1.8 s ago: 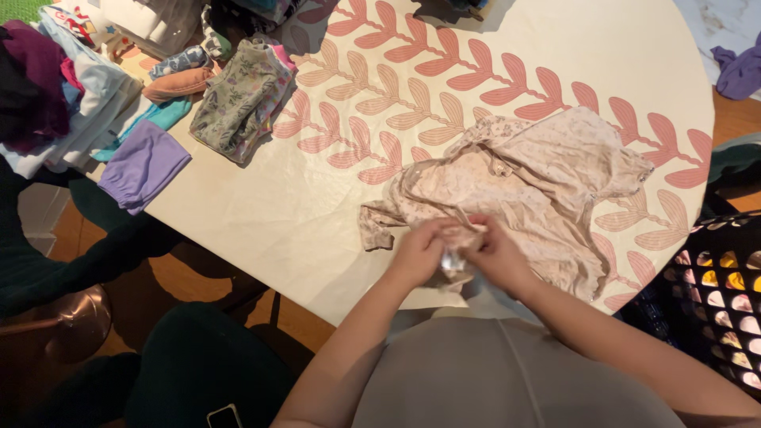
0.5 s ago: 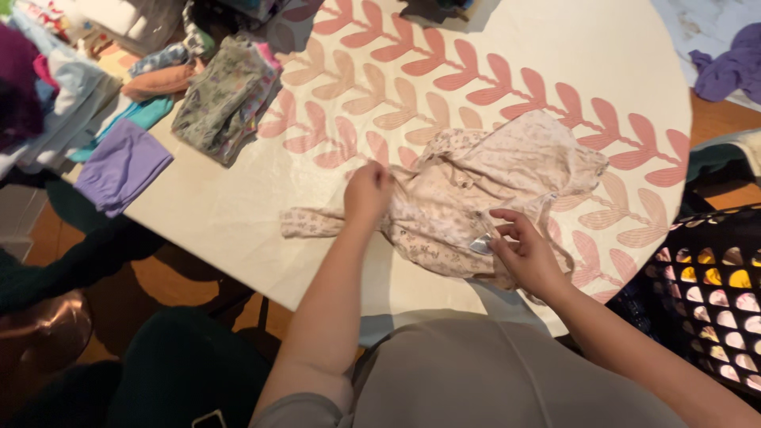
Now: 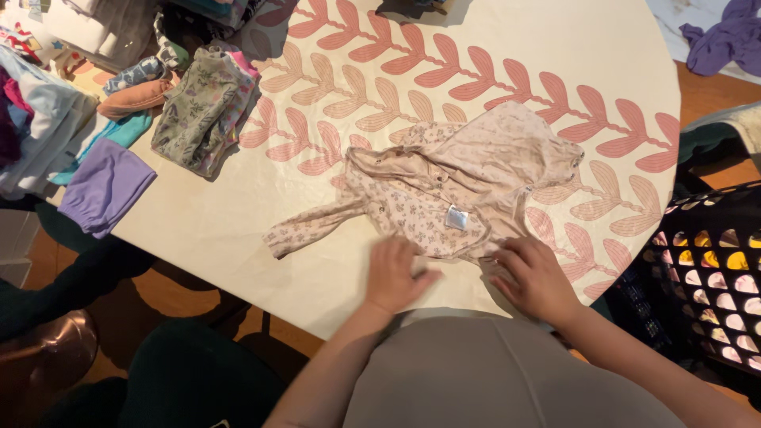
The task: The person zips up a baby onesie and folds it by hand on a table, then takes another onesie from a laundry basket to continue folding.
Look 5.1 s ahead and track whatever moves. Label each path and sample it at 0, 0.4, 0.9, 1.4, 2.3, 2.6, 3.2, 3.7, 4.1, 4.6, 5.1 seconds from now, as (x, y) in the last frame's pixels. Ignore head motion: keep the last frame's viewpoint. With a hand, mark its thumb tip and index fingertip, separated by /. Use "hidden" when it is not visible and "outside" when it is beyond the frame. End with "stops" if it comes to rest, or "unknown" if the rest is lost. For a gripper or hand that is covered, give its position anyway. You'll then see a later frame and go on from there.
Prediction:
pale pink patterned baby onesie: (458, 190) (454, 190) (448, 203) (440, 214) (439, 223) (439, 224) (465, 226) (443, 232) (469, 219) (457, 205) (446, 207)
left hand: (433, 266)/(417, 245) (410, 224)/(409, 211) (412, 276)/(387, 259) (402, 315)/(401, 310) (274, 228)/(277, 214) (320, 232)/(316, 218) (406, 171)/(407, 163) (372, 158)/(375, 146) (378, 151)/(377, 133) (422, 209)/(418, 198) (424, 224)/(425, 206)
right hand: (492, 280)/(495, 253) (475, 264)/(462, 248) (463, 312)/(449, 306) (432, 300)/(428, 291) (433, 317)/(418, 316) (436, 278)/(430, 270) (556, 157)/(567, 154) (449, 324)/(436, 319) (586, 136)/(594, 126) (433, 196)/(428, 181) (437, 191)/(440, 182)

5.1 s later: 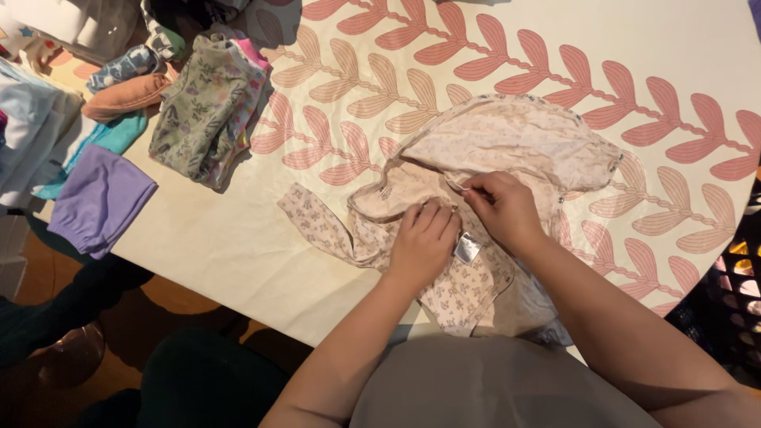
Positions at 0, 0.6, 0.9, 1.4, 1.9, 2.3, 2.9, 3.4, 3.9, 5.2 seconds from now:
pale pink patterned baby onesie: (476, 214) (474, 212) (474, 210) (473, 211) (473, 211) (472, 213) (486, 229) (460, 232) (440, 230) (431, 231)
left hand: (451, 232)/(453, 213) (458, 236)/(460, 204) (457, 236)/(460, 204) (456, 235)/(459, 206) (456, 235)/(457, 208) (456, 236)/(458, 209) (427, 145)/(430, 138) (373, 191)/(366, 179) (346, 240)/(336, 242) (381, 285)/(376, 267)
right hand: (466, 195)/(469, 186) (470, 195)/(473, 186) (467, 199)/(465, 192) (465, 203)/(462, 197) (471, 216)/(458, 198) (470, 214)/(461, 202) (580, 151)/(596, 142) (497, 336)/(482, 312) (397, 252)/(381, 239) (388, 247)/(387, 241)

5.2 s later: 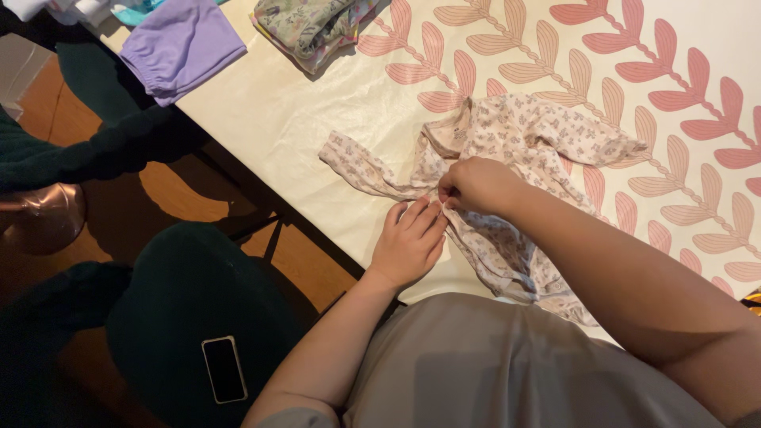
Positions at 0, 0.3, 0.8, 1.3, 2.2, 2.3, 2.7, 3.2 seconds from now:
pale pink patterned baby onesie: (505, 196) (505, 196) (510, 186) (502, 183) (508, 175) (510, 174) (514, 172) (519, 175)
left hand: (443, 236)/(444, 217) (443, 238)/(443, 218) (448, 247)/(462, 230) (457, 253)/(455, 242) (460, 265)/(470, 242) (459, 270)/(474, 241) (463, 271)/(473, 242) (465, 272)/(473, 246)
right hand: (451, 205)/(451, 199) (453, 205)/(452, 198) (463, 209)/(473, 195) (554, 215)/(554, 214) (496, 238)/(497, 221) (495, 220)/(495, 211) (482, 245)/(479, 233) (481, 252)/(475, 235)

